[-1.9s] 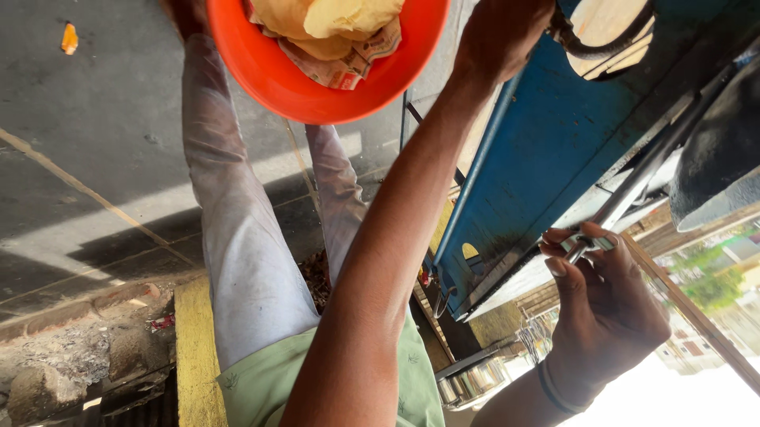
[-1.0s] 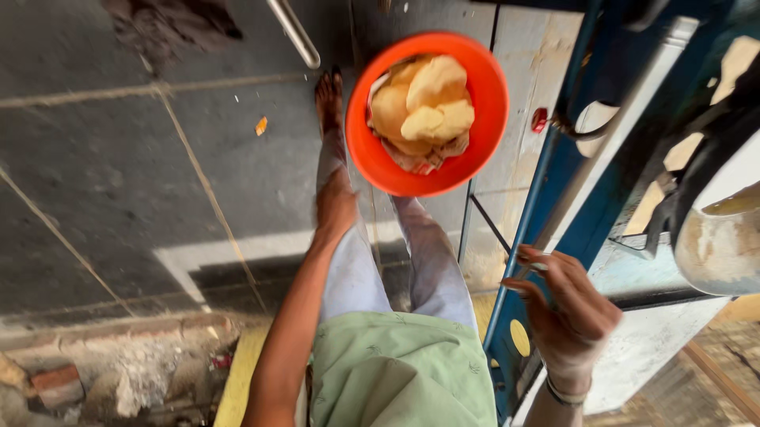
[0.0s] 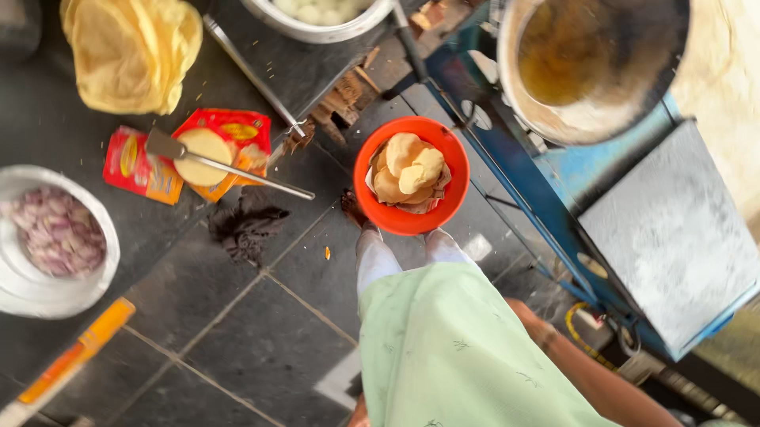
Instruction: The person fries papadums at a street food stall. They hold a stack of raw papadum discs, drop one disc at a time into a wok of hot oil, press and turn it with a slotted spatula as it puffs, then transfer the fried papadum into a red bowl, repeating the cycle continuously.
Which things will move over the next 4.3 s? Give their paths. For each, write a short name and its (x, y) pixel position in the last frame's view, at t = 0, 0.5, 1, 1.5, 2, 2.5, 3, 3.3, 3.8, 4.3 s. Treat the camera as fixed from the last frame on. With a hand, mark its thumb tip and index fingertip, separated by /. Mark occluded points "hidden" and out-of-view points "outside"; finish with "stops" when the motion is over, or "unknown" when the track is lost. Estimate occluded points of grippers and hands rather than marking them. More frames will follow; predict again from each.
long metal spatula: (226, 167) (226, 167) (226, 167) (226, 167) (226, 167) (226, 167) (226, 167) (226, 167) (201, 161) (348, 163)
left hand: (384, 362)/(371, 361) (364, 334)/(354, 330) (376, 313)/(369, 310) (376, 325)/(372, 322) (367, 279)/(369, 281) (369, 290)/(379, 291) (379, 343)/(390, 360) (318, 288)/(325, 303) (186, 166)/(141, 162) (219, 152)/(158, 151)
right hand: (482, 307)/(477, 299) (511, 361)/(503, 358) (526, 363)/(519, 358) (559, 386)/(558, 375) (554, 335)/(546, 336) (552, 302)/(548, 305) (540, 270)/(533, 271) (444, 205)/(446, 197) (228, 187)/(257, 173) (348, 182)/(368, 187)

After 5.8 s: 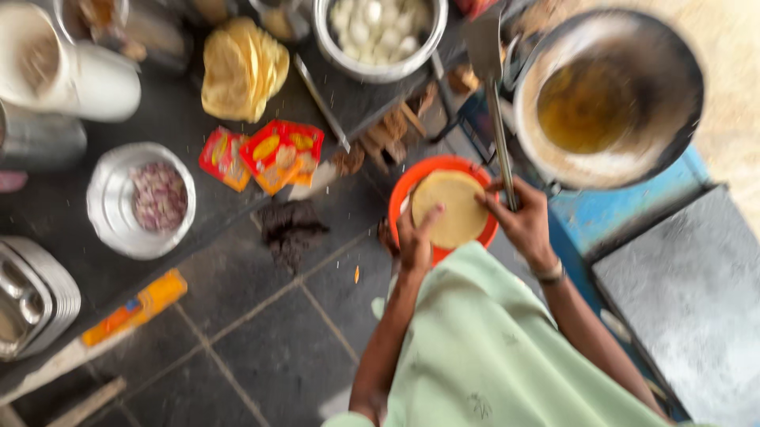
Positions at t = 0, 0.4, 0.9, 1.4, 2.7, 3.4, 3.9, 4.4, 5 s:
long metal spatula: (496, 119) (539, 117) (560, 123) (512, 165) (455, 193) (692, 148) (704, 171) (580, 179) (482, 176)
stack of raw papadum discs: (449, 209) (489, 206) (482, 210) (462, 241) (468, 240) (410, 249) (413, 246) (436, 250) (444, 248)
left hand: (438, 206)/(432, 189) (490, 202)/(474, 181) (477, 216)/(473, 201) (447, 227)/(456, 213) (472, 231)/(466, 216) (406, 242)/(404, 231) (408, 239)/(408, 229) (432, 242)/(431, 230) (441, 244)/(434, 228)
right hand: (478, 197)/(486, 194) (526, 199)/(534, 195) (544, 202)/(541, 200) (505, 236)/(501, 228) (524, 240)/(525, 232) (683, 165)/(677, 164) (663, 197)/(657, 203) (556, 231)/(552, 236) (486, 254)/(502, 255)

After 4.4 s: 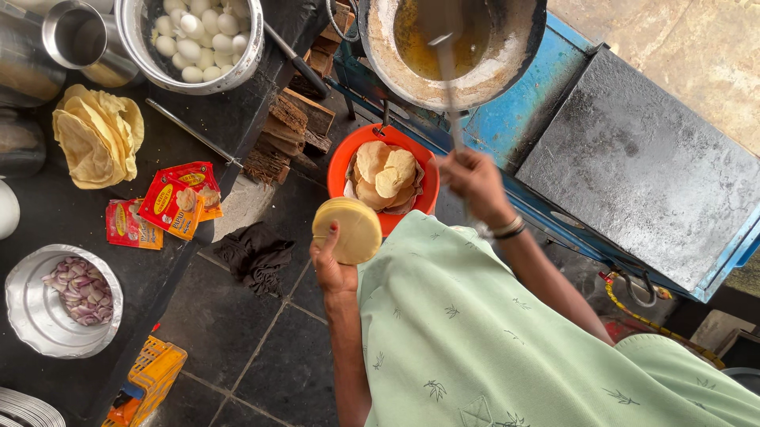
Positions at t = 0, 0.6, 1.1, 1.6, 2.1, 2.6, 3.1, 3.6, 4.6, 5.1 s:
long metal spatula: (451, 101) (356, 139) (357, 146) (359, 151) (358, 153) (356, 150) (354, 141) (374, 118) (352, 143) (366, 145)
stack of raw papadum discs: (347, 230) (349, 226) (354, 225) (356, 225) (355, 224) (352, 223) (340, 224) (339, 224) (347, 210) (346, 212)
left hand: (331, 226)/(332, 214) (342, 223)/(333, 210) (347, 223)/(338, 208) (347, 222)/(339, 208) (346, 223)/(338, 209) (342, 221)/(334, 206) (330, 222)/(323, 208) (329, 224)/(321, 209) (332, 213)/(328, 196) (331, 218)/(324, 205)
right hand: (442, 164)/(442, 170) (381, 217)/(401, 210) (383, 223)/(398, 211) (385, 223)/(400, 212) (384, 221)/(399, 214) (383, 216)/(399, 210) (383, 204)/(396, 202) (395, 188)/(409, 189) (382, 193)/(379, 192) (382, 196)/(385, 195)

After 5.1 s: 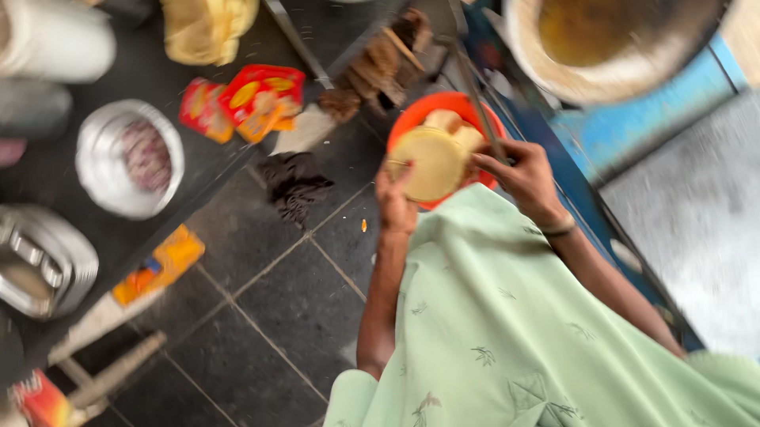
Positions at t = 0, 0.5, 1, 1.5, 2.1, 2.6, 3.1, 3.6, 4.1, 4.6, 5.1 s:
long metal spatula: (479, 101) (479, 90) (483, 90) (481, 88) (474, 90) (483, 96) (491, 100) (579, 90) (594, 88) (667, 89) (592, 123)
stack of raw papadum discs: (426, 164) (426, 167) (429, 171) (431, 170) (430, 168) (426, 164) (421, 167) (399, 172) (399, 177) (389, 179) (393, 173)
single papadum: hidden hidden hidden (433, 176) (439, 178) (457, 179) (468, 184) (526, 153) (538, 136) (574, 62) (566, 62)
left hand: (411, 164)/(407, 150) (410, 166)/(409, 154) (414, 168)/(413, 158) (418, 169)/(418, 158) (413, 164)/(417, 154) (416, 162)/(420, 150) (408, 164)/(411, 149) (382, 169)/(385, 154) (382, 172)/(384, 158) (371, 176)/(374, 164) (377, 168)/(380, 156)
right hand: (476, 157)/(475, 158) (480, 160)/(475, 158) (481, 159)/(476, 157) (470, 165)/(469, 161) (467, 171)/(469, 161) (478, 165)/(482, 161) (489, 171)/(493, 170) (553, 145)/(558, 150) (570, 132)/(570, 136) (632, 104)/(621, 123) (594, 159)/(589, 160)

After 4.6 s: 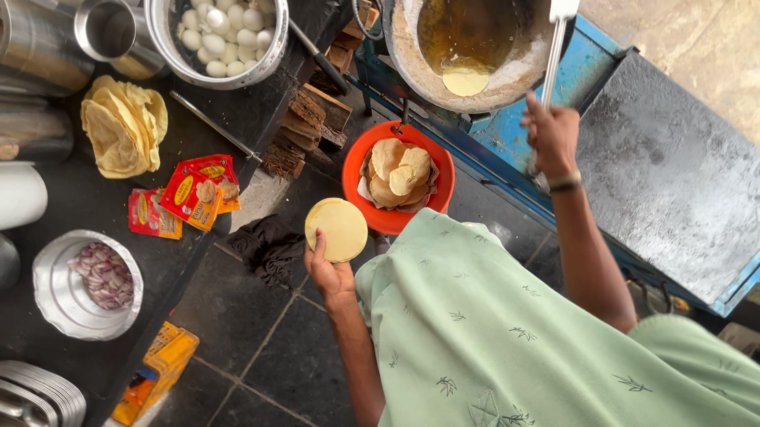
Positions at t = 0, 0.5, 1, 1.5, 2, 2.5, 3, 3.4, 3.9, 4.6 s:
long metal spatula: (551, 77) (504, 121) (498, 86) (492, 91) (493, 79) (495, 88) (504, 89) (504, 89) (492, 97) (481, 112)
stack of raw papadum discs: (336, 229) (339, 222) (338, 224) (332, 230) (332, 226) (335, 228) (338, 225) (334, 227) (335, 226) (340, 210)
single papadum: (465, 76) (461, 76) (464, 61) (463, 47) (467, 30) (473, 44) (469, 49) (469, 56) (460, 63) (439, 83)
left hand: (317, 232)/(318, 219) (320, 223)/(322, 210) (319, 226)/(320, 212) (314, 233)/(316, 220) (314, 229)/(316, 215) (317, 231)/(318, 218) (319, 226)/(321, 214) (316, 229)/(316, 215) (318, 227)/(318, 215) (324, 210)/(325, 201)
right hand: (528, 97)/(526, 116) (518, 153)/(514, 154) (514, 113)/(513, 113) (517, 116)/(510, 113) (517, 110)/(510, 107) (514, 114)/(508, 103) (525, 110)/(514, 100) (529, 111)/(517, 104) (519, 118)/(511, 110) (510, 131)/(499, 120)

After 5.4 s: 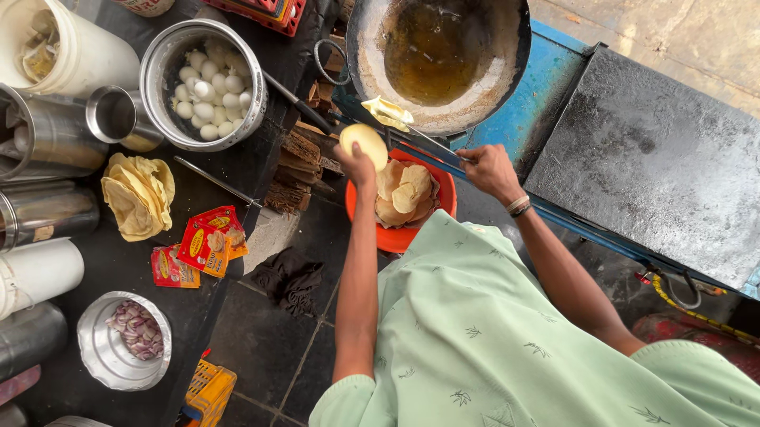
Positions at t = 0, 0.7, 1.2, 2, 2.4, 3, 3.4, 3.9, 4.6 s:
long metal spatula: (435, 142) (435, 134) (445, 135) (463, 134) (464, 133) (459, 136) (458, 140) (463, 133) (457, 145)
stack of raw papadum discs: (363, 147) (379, 121) (400, 86) (408, 105) (410, 114) (404, 115) (399, 117) (404, 111) (398, 129)
single papadum: (387, 113) (388, 95) (415, 75) (426, 71) (426, 74) (416, 86) (411, 88) (421, 63) (401, 92)
left hand: (351, 137)/(342, 136) (369, 116)/(362, 114) (401, 94)/(394, 75) (401, 108)/(390, 97) (400, 111)/(391, 105) (393, 106)/(386, 100) (386, 111)/(381, 107) (394, 112)/(389, 109) (386, 125)/(382, 121)
right hand: (465, 163)/(458, 152) (469, 168)/(460, 152) (469, 175)/(464, 163) (491, 182)/(486, 163) (496, 181)/(489, 160) (494, 179)/(485, 156) (492, 183)/(482, 162) (497, 183)/(488, 164) (500, 194)/(488, 174)

